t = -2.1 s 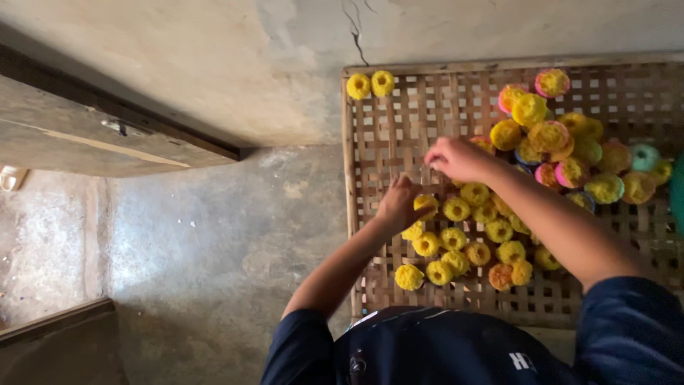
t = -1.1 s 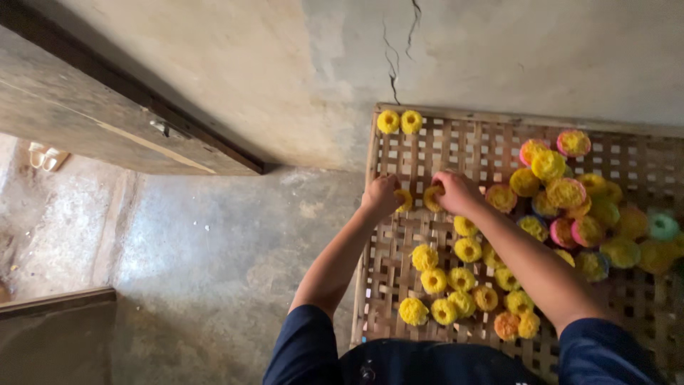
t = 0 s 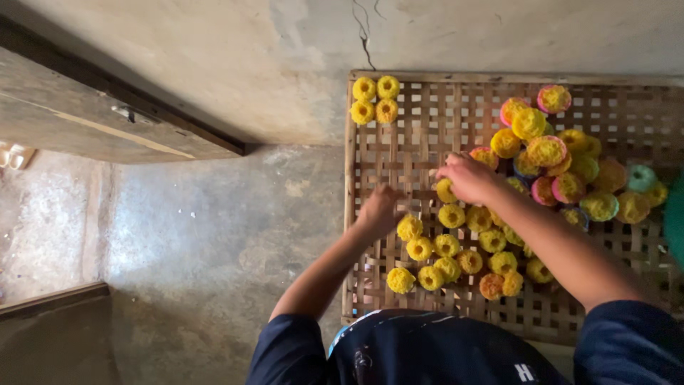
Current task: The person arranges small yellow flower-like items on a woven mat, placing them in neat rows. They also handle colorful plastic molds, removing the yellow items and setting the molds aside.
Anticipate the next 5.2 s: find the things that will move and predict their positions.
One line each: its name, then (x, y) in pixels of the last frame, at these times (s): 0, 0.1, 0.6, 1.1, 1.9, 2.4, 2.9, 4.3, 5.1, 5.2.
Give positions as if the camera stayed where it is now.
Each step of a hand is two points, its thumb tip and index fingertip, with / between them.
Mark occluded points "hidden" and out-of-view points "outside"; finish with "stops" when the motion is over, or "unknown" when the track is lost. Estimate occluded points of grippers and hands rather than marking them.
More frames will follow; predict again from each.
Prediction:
yellow flower-shaped piece: (409, 228) (409, 224) (366, 145) (361, 133) (371, 133) stops
yellow flower-shaped piece: (447, 190) (446, 191) (394, 129) stops
yellow flower-shaped piece: (419, 248) (419, 248) (419, 248) (419, 248) (418, 248) (365, 157) (372, 152) stops
yellow flower-shaped piece: (451, 216) (451, 216) (451, 216) (451, 216) (447, 214) (392, 153) (395, 154) (396, 148) stops
yellow flower-shaped piece: (401, 280) (401, 280) (401, 280) (401, 280) (401, 280) (401, 280) (401, 280) (365, 193) (375, 178) (375, 178)
yellow flower-shaped piece: (447, 245) (447, 245) (447, 245) (447, 245) (447, 245) (447, 245) (447, 245) (394, 170) (399, 177) (399, 177)
left hand: (405, 214)/(407, 199) (409, 232)/(410, 215) (371, 154)/(366, 130) (366, 135)/(357, 125) (416, 252)/(422, 232) (366, 156)/(356, 150) (373, 154)/(363, 145) (371, 187)/(369, 173) (405, 202)/(402, 189) (432, 232)/(428, 214)
right hand: (451, 183)/(438, 177) (453, 188)/(445, 181) (398, 128)/(406, 119) (395, 126)/(403, 119) (446, 205)/(436, 196) (395, 149)/(402, 139) (401, 158)/(408, 147) (404, 165)/(414, 158) (465, 186)/(456, 170) (482, 197)/(471, 183)

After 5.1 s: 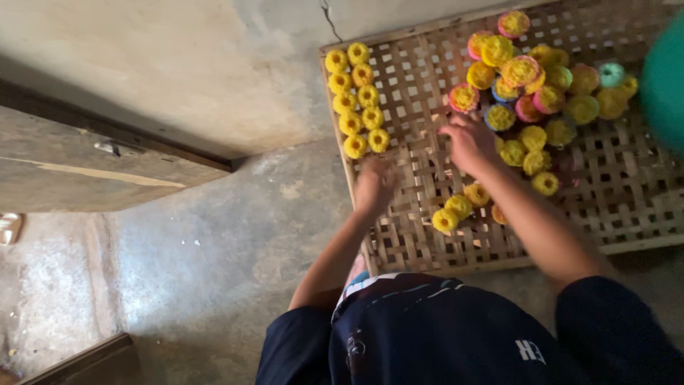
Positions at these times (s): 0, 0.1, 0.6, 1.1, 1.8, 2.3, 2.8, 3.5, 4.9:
yellow flower-shaped piece: (445, 220) (445, 220) (422, 195) (398, 207) (380, 183) (374, 171) stops
yellow flower-shaped piece: hidden (467, 155) (427, 158) (405, 166) (399, 165) stops
yellow flower-shaped piece: hidden hidden hidden hidden (424, 207) (424, 207) (424, 207) (380, 207) (376, 189)
orange-yellow flower-shaped piece: hidden hidden hidden (493, 153) (493, 153) (493, 153) (479, 154) (402, 189) (398, 184)
orange-yellow flower-shaped piece: (477, 194) (477, 194) (477, 194) (477, 194) (477, 194) (477, 194) (477, 194) (477, 194) (473, 207)
left hand: (399, 175)/(393, 163) (433, 198)/(425, 183) (416, 202)/(411, 183) (399, 222)/(397, 203) (382, 182)/(373, 165) (375, 167)/(363, 161) (407, 194)/(398, 180) (385, 203)/(373, 187) (468, 205)/(458, 190)
right hand: (455, 145)/(442, 132) (474, 152)/(459, 141) (432, 155)/(437, 141) (410, 162)/(413, 151) (405, 158)/(411, 150) (395, 162)/(403, 154) (482, 152)/(470, 142) (406, 182)/(407, 174) (498, 178)/(491, 164)

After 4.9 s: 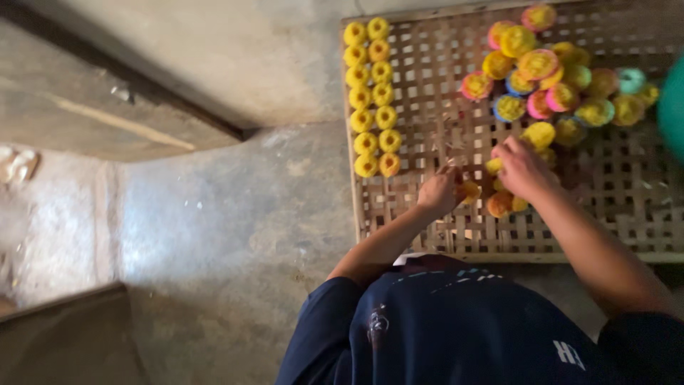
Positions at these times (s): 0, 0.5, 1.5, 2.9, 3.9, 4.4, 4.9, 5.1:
orange-yellow flower-shaped piece: (467, 192) (380, 187) (369, 186) stops
yellow flower-shaped piece: (495, 166) (409, 182) (392, 183) stops
orange flower-shaped piece: (499, 204) (499, 204) (500, 184) (374, 232) (363, 223) stops
orange-yellow flower-shaped piece: (518, 202) (518, 202) hidden (401, 222) (388, 222) stops
yellow flower-shaped piece: (517, 184) (517, 184) (506, 165) (447, 184) (449, 187) (384, 221) (380, 228) (381, 231)
left hand: (465, 194)/(458, 178) (379, 185)/(372, 177) (486, 191)/(482, 176) (384, 226)/(382, 200) (360, 205)/(356, 196) (372, 229)/(374, 209) (362, 226)/(359, 215) (377, 231)/(369, 223)
right hand: (500, 171)/(495, 155) (413, 177)/(420, 171) (508, 176)/(502, 160) (413, 201)/(417, 193) (446, 187)/(452, 177) (388, 220)/(396, 213) (512, 174)/(516, 168) (550, 185)/(563, 179)

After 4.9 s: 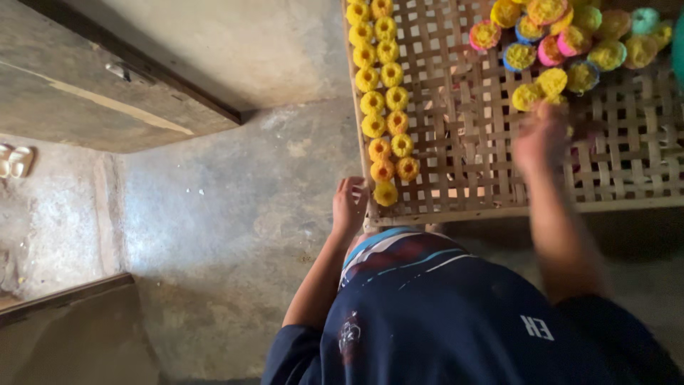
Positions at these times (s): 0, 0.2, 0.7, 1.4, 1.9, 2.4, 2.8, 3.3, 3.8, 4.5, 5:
yellow flower-shaped piece: (385, 194) (386, 196) (389, 195) (368, 186) (368, 186) (368, 186) (368, 186) (367, 187) (373, 180) (374, 186) (374, 186)
yellow flower-shaped piece: (555, 135) (553, 138) (420, 191) (393, 184) (393, 184) (393, 184) (393, 184) (391, 185) (394, 182) (400, 184) (400, 184)
yellow flower-shaped piece: (527, 97) (527, 97) (527, 97) (527, 97) (454, 131) (351, 203) (371, 202) (378, 207) stops
yellow flower-shaped piece: (552, 81) (552, 81) (552, 81) (552, 81) (552, 81) (524, 81) (446, 150) (453, 153) (453, 153) (437, 187) (405, 208)
left hand: (366, 192)/(362, 182) (381, 196)/(373, 189) (384, 189)/(375, 187) (370, 181)/(366, 175) (399, 180)/(396, 163) (355, 208)/(350, 191) (372, 202)/(360, 188) (372, 192)/(359, 183) (379, 181)/(367, 172) (376, 200)/(365, 192) (376, 199)/(367, 189)
right hand: (516, 125)/(521, 119) (556, 136)/(569, 128) (426, 188)/(432, 181) (467, 131)/(471, 124) (457, 136)/(463, 121) (522, 79)/(538, 70) (445, 163)/(454, 142) (395, 185)/(396, 173) (401, 182)/(399, 172) (440, 189)/(440, 177) (404, 206)/(412, 197)

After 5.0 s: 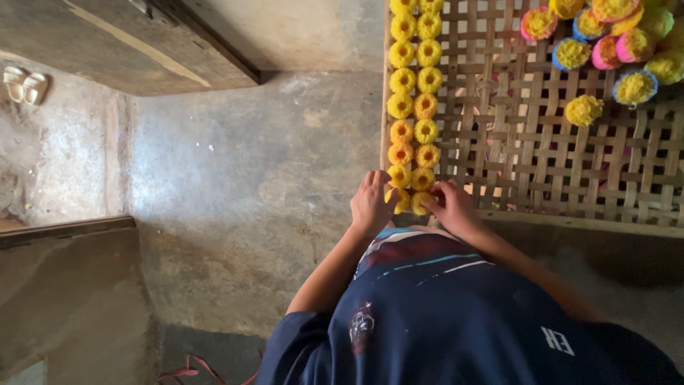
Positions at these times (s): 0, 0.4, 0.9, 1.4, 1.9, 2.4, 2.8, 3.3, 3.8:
yellow flower-shaped piece: (399, 200) (406, 204) (416, 209) hidden hidden hidden hidden hidden hidden
yellow flower-shaped piece: (584, 110) (584, 110) (584, 110) (585, 68) outside outside outside stops
pink plastic mold: hidden hidden hidden hidden hidden hidden hidden (508, 35) (454, 44)
left hand: (396, 190)/(389, 179) (421, 226)/(428, 209) (425, 199)/(428, 187) (461, 112)/(466, 99) (415, 86)/(416, 69) (426, 83)/(428, 66) (492, 29)/(484, 1) (479, 28)/(508, 24) (441, 36)/(456, 16)
right hand: (423, 200)/(432, 192) (428, 186)/(435, 181) (468, 148)/(470, 141) (560, 86)/(576, 62) outside outside outside (508, 62)/outside (481, 37)/(485, 18)

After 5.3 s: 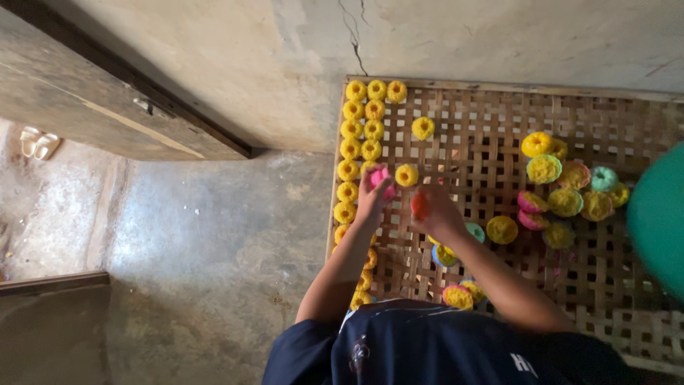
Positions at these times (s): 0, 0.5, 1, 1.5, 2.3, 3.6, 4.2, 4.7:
pink plastic mold: (382, 182) (410, 181) (404, 184) (403, 193) (404, 207) (414, 199) (423, 205) (413, 193)
yellow flower-shaped piece: hidden hidden (434, 173) (453, 183) (453, 183) (453, 183) hidden hidden
orange plastic mold: (537, 144) (537, 144) (537, 144) (510, 140) (414, 194) hidden hidden hidden
green plastic mold: (544, 169) (544, 169) (544, 169) (535, 168) (524, 168) (428, 193) (432, 196) (426, 191)
left hand: (394, 181)/(388, 169) (412, 183)/(416, 172) (411, 184)/(408, 172) (404, 183)/(402, 175) (396, 186)/(408, 176) (429, 211)/(424, 188) (414, 179)/(438, 180) (425, 193)/(421, 180)
right hand: (410, 216)/(417, 187) (415, 204)/(421, 191) (442, 178)/(440, 171) (490, 148)/(503, 134) (501, 180)/(529, 149) (544, 153)/(560, 143) (453, 202)/(447, 189) (439, 208)/(439, 197)

